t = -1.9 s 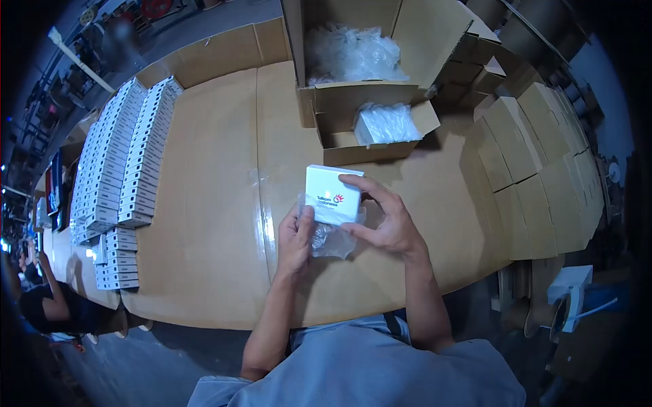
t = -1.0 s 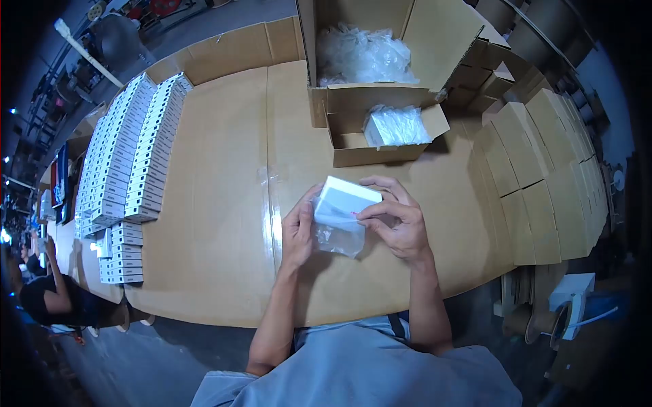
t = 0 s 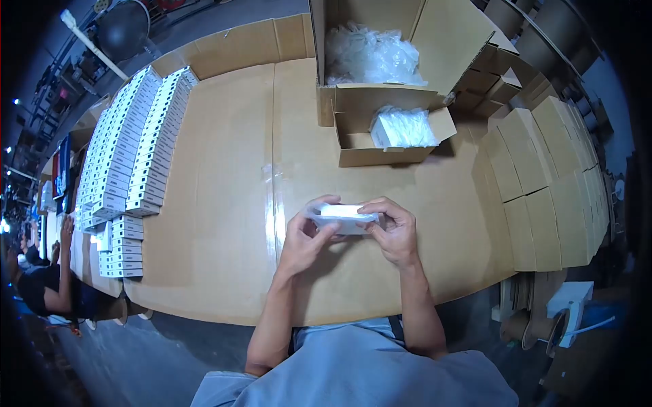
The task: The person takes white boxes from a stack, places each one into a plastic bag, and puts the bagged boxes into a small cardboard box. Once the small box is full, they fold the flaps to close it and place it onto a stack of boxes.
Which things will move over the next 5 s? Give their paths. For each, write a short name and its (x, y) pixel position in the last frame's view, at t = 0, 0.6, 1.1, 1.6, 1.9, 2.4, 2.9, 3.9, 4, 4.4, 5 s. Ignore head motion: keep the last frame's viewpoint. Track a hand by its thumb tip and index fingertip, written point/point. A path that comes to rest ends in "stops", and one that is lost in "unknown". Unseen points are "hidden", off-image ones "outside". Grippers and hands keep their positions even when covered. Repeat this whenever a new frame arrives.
white box with logo: (344, 218) (345, 215) (348, 219) (343, 215) (388, 123) (385, 126) (385, 132) (384, 131) (384, 131) (383, 133) (373, 131)
clear plastic bag: (342, 219) (346, 211) (341, 218) (341, 216) (388, 120) (384, 125) (383, 130) (383, 129) (383, 130) (382, 131) (374, 129)
white box with logo: (144, 202) (144, 202) (144, 202) (144, 202) (144, 202) (144, 202) (144, 202) (143, 208) (144, 209) (144, 209) (231, 201)
white box with logo: (143, 210) (143, 210) (143, 210) (143, 210) (143, 210) (143, 210) (136, 213) (116, 228) stops
left hand: (335, 217)/(337, 198) (319, 202)/(330, 205) (316, 205)/(312, 180) (326, 220)/(329, 203) (222, 213)/(224, 198) (147, 234)/(133, 220) (142, 223)/(131, 210) (139, 221)/(133, 208) (139, 218)/(132, 206) (140, 218)/(135, 208) (226, 233)/(217, 225)
right hand: (359, 224)/(359, 213) (359, 230)/(354, 213) (362, 230)/(358, 213) (366, 227)/(364, 213) (399, 147)/(406, 142) (394, 136)/(400, 127) (391, 136)/(398, 138) (388, 140)/(397, 135) (388, 141)/(396, 136) (386, 139)/(399, 137) (296, 220)/(294, 185)

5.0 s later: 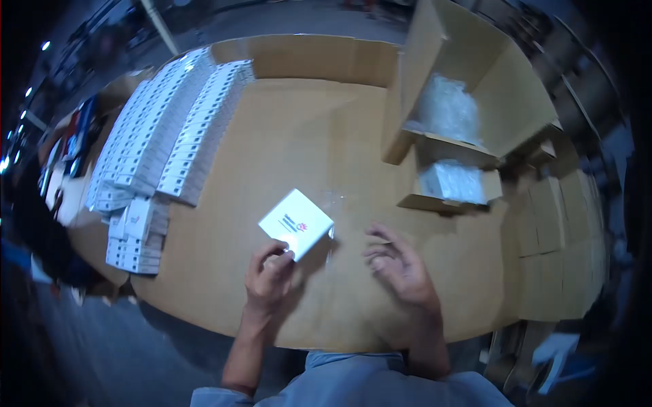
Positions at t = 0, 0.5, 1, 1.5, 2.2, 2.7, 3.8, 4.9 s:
white box with logo: (296, 224) (462, 224) (495, 196) (475, 87) (505, 115) (448, 244) (428, 247) (425, 259)
clear plastic bag: hidden hidden (451, 88) (471, 97) (502, 131) (415, 239) (405, 255) (416, 277)
left hand: (291, 259)/(290, 252) (475, 158)/(478, 145) (454, 95)/(452, 86) (466, 78)/(459, 75) (509, 126)/(495, 115) (405, 224)/(397, 241) (382, 246)/(373, 239) (421, 269)/(416, 262)
right hand: (377, 261)/(378, 226) (465, 241)/(460, 237) (496, 213)/(497, 203) (476, 104)/(481, 96) (511, 122)/(507, 130) (449, 269)/(443, 255) (422, 266)/(422, 270) (424, 283)/(425, 276)

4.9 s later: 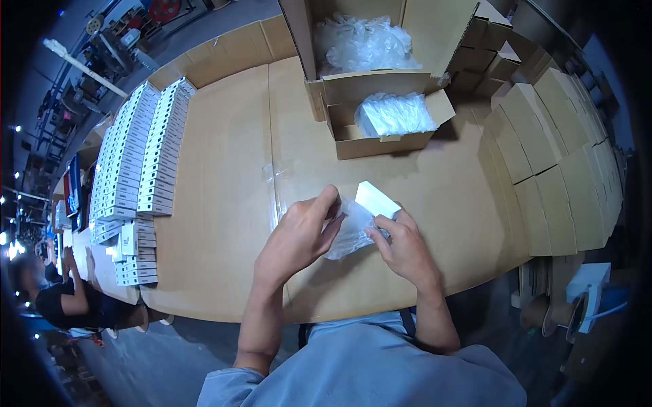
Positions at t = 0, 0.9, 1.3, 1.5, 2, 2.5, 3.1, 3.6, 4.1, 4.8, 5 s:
white box with logo: (375, 207) (402, 172) (363, 180) (355, 185) (339, 192) (357, 207) (334, 203) (339, 207) (346, 215) (342, 213) (341, 210)
clear plastic bag: (348, 228) (342, 219) (346, 227) (347, 226) (342, 220) (352, 230) (339, 225) (339, 207) (340, 212) (338, 210) (336, 208)
left hand: (343, 217)/(329, 210) (344, 233)/(333, 216) (350, 235)/(342, 223) (351, 235)/(341, 221) (346, 227)/(335, 204) (325, 205)/(331, 200) (304, 201)/(314, 197) (306, 204)/(315, 197) (310, 203)/(310, 189) (313, 203)/(323, 201) (312, 197)/(325, 198)
right hand: (370, 233)/(371, 225) (414, 189)/(422, 165) (398, 196)/(389, 191) (389, 193)/(379, 191) (351, 209)/(350, 188) (366, 207)/(385, 166) (360, 207)/(362, 193) (371, 206)/(372, 198) (357, 221)/(358, 199) (382, 200)/(376, 196) (361, 223)/(355, 212)

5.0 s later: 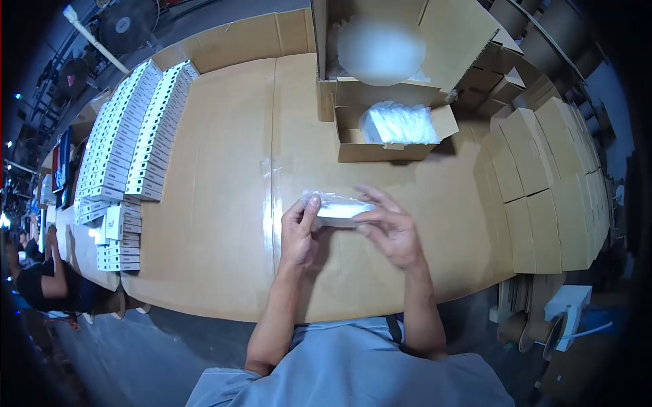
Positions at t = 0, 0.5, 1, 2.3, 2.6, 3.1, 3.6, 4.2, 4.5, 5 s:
white box with logo: (344, 213) (349, 220) (347, 225) (382, 124) (387, 123) (382, 124) (361, 127) stops
clear plastic bag: (339, 210) (341, 217) (346, 226) (381, 121) (386, 120) (382, 121) (362, 125) stops
white box with logo: (115, 221) (115, 221) (115, 221) (115, 221) (115, 221) (122, 221) (265, 218) (407, 189) (427, 185) (440, 123)
clear plastic bag: hidden hidden hidden hidden hidden hidden hidden hidden (381, 48) (390, 76)
left hand: (314, 197)/(325, 198) (306, 204)/(314, 191) (339, 233)/(340, 216) (145, 210)/(131, 195) (121, 228)/(99, 227) (125, 231)/(114, 236) (277, 238)/(239, 228) (368, 48)/(378, 40) (371, 49)/(372, 43) (359, 58)/(354, 61)
right hand: (361, 227)/(357, 216) (356, 226)/(357, 210) (361, 231)/(359, 215) (375, 129)/(384, 127) (376, 127)/(386, 130) (380, 136)/(385, 125) (282, 239)/(287, 196) (413, 198)/(408, 192) (433, 192)/(428, 186) (423, 137)/(432, 116)

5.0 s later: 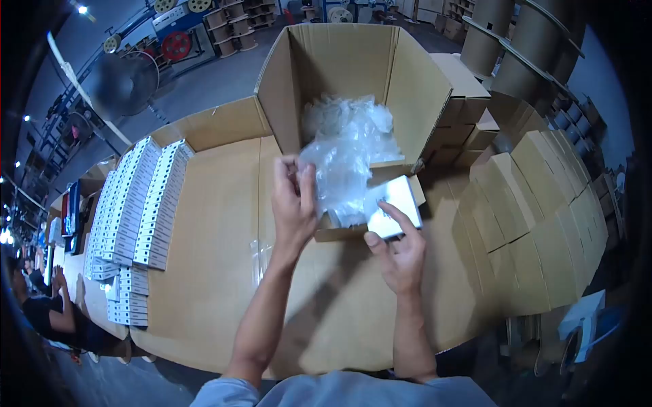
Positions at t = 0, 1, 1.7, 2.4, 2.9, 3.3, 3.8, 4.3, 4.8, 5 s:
white box with logo: (393, 208) (332, 289) (338, 294) (339, 296) (346, 284) (345, 283) (352, 247) (339, 271) (327, 282) (316, 277)
clear plastic bag: (337, 177) (308, 284) (317, 288) (312, 296) (322, 272) (313, 282) (329, 299) (324, 296) (324, 303) (316, 298)
left hand: (307, 166)/(304, 167) (287, 280)/(281, 267) (309, 280)/(309, 272) (297, 256)/(299, 239) (307, 294)/(305, 273) (316, 299)/(304, 268) (328, 311)/(317, 283) (323, 307)/(315, 280) (316, 294)/(319, 285) (306, 289)/(309, 279)
right hand: (367, 233)/(381, 207) (322, 299)/(326, 300) (327, 302)/(331, 306) (327, 306)/(333, 307) (342, 286)/(336, 292) (338, 296)/(336, 299) (356, 268)/(383, 243) (348, 269)/(356, 257) (333, 275)/(336, 260) (338, 281)/(341, 264)

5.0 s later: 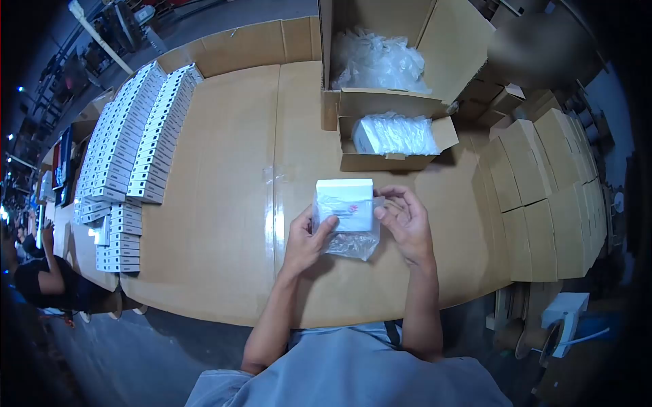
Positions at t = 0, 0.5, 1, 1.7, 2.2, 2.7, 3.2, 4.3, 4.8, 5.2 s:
white box with logo: (344, 206) (343, 217) (346, 222) (347, 221) (343, 221) (349, 225) (376, 139) stops
clear plastic bag: (347, 228) (343, 218) (345, 218) (348, 216) (340, 215) (347, 226) (375, 136) stops
left hand: (336, 217)/(338, 207) (308, 203)/(323, 191) (308, 206)/(322, 191) (324, 208)/(334, 210) (311, 201)/(329, 207) (339, 232)/(340, 215) (256, 210)/(260, 203) (143, 214)/(128, 200) (114, 205)/(97, 196) (109, 217)/(99, 202)
right hand: (376, 208)/(380, 190) (372, 219)/(374, 213) (355, 229)/(358, 207) (381, 210)/(383, 209) (356, 231)/(353, 213) (363, 226)/(363, 212) (391, 164)/(401, 157) (369, 142)/(374, 146) (366, 152)/(377, 142) (364, 153)/(374, 142)

